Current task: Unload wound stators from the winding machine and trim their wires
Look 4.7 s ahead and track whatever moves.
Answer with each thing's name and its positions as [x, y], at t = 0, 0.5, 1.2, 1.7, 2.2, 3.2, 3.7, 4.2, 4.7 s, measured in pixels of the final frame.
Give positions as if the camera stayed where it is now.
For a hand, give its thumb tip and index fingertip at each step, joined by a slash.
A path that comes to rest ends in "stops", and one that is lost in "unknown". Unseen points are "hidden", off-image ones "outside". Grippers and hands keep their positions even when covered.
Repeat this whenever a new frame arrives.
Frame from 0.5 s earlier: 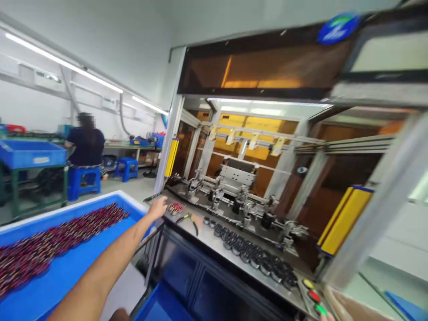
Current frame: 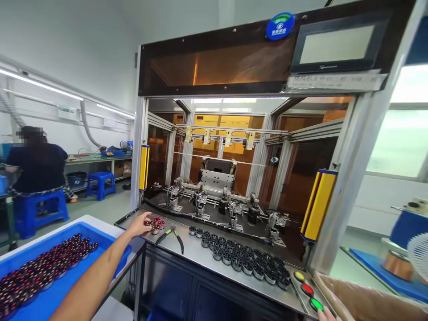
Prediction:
copper-wound stator: [148, 222] [146, 262] outside outside outside outside outside outside outside
left hand: [154, 215]/[153, 213] [159, 262]/[153, 238] outside/[187, 308] outside/[183, 310] outside/[183, 308] outside outside outside outside

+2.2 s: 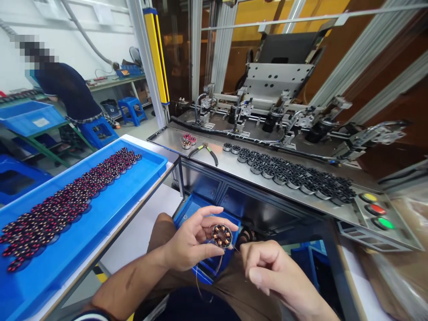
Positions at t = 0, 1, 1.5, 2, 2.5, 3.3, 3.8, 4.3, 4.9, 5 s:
copper-wound stator: [222, 235] [224, 239] [222, 238] [221, 245] [226, 250] [225, 248] [226, 252] [224, 248] [236, 265] [235, 265]
left hand: [226, 256]/[223, 212] [229, 249]/[229, 224] [231, 254]/[229, 227] [226, 250]/[230, 232] [229, 257]/[235, 238] [228, 254]/[235, 235] [227, 264]/[237, 242] [229, 263]/[235, 238] [244, 290]/[248, 257] [244, 290]/[250, 260]
right hand: [247, 271]/[252, 283] [226, 254]/[232, 250] [236, 245]/[237, 255] [238, 241]/[235, 251] [243, 242]/[242, 254] [243, 249]/[242, 263] [244, 261]/[240, 264] [244, 265]/[241, 273] [243, 290]/[243, 263] [243, 292]/[240, 270]

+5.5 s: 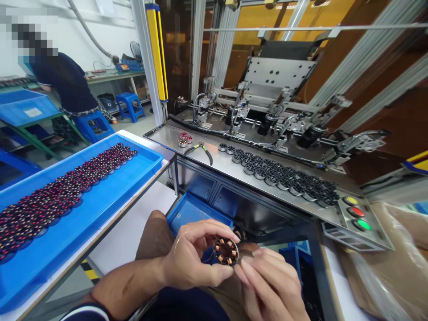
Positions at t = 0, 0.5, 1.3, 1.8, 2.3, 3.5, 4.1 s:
copper-wound stator: [226, 251] [225, 242] [226, 239] [229, 249] [228, 254] [225, 242] [228, 246]
left hand: [234, 274]/[235, 239] [234, 266]/[226, 219] [216, 249]/[217, 234] [226, 243]/[231, 242] [219, 260]/[209, 234] [229, 260]/[223, 225] [223, 264]/[221, 244]
right hand: [241, 262]/[234, 266] [240, 246]/[234, 252] [242, 236]/[236, 250] [245, 254]/[238, 255] [245, 246]/[238, 257] [230, 234]/[229, 250] [236, 235]/[232, 248]

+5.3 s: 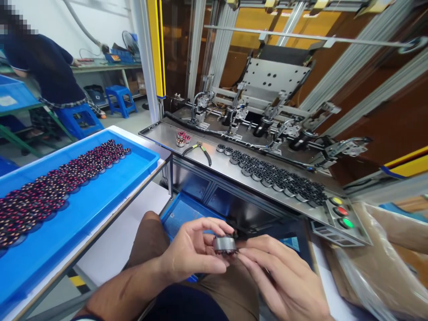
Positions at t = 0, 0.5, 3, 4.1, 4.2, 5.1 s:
copper-wound stator: [225, 244] [234, 246] [183, 225] [215, 242] [215, 240] [215, 250]
left hand: [225, 275]/[221, 238] [231, 245]/[245, 254] [172, 268]/[170, 209] [221, 251]/[221, 228] [220, 246]/[221, 226] [214, 256]/[227, 243]
right hand: [246, 250]/[238, 255] [255, 248]/[244, 257] [169, 236]/[170, 223] [236, 256]/[239, 260] [224, 261]/[231, 253] [226, 261]/[242, 269]

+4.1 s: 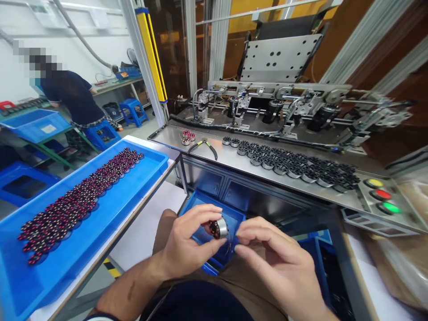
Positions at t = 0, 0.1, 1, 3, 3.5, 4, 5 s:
copper-wound stator: [218, 229] [218, 227] [217, 236] [192, 211] [190, 207] [188, 211] [199, 221]
black and green wire cutters: [203, 145] [203, 145] [203, 145] hidden hidden hidden [226, 254]
left hand: [225, 237]/[222, 216] [223, 233]/[222, 214] [218, 243]/[228, 228] [195, 212]/[196, 201] [194, 212]/[193, 199] [193, 217]/[192, 203] [204, 230]/[204, 213]
right hand: [237, 240]/[239, 244] [226, 246]/[232, 238] [226, 244]/[243, 253] unknown

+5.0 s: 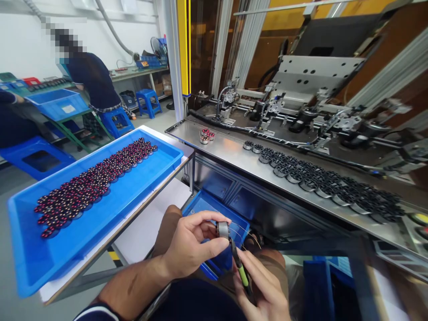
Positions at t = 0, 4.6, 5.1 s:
copper-wound stator: [223, 231] [209, 221] [115, 188]
black and green wire cutters: [240, 267] [253, 166] hidden
left hand: [230, 243]/[229, 222] [203, 229]/[203, 207] [122, 190]/[120, 180]
right hand: [238, 275]/[230, 248] [246, 179]/[245, 162] unknown

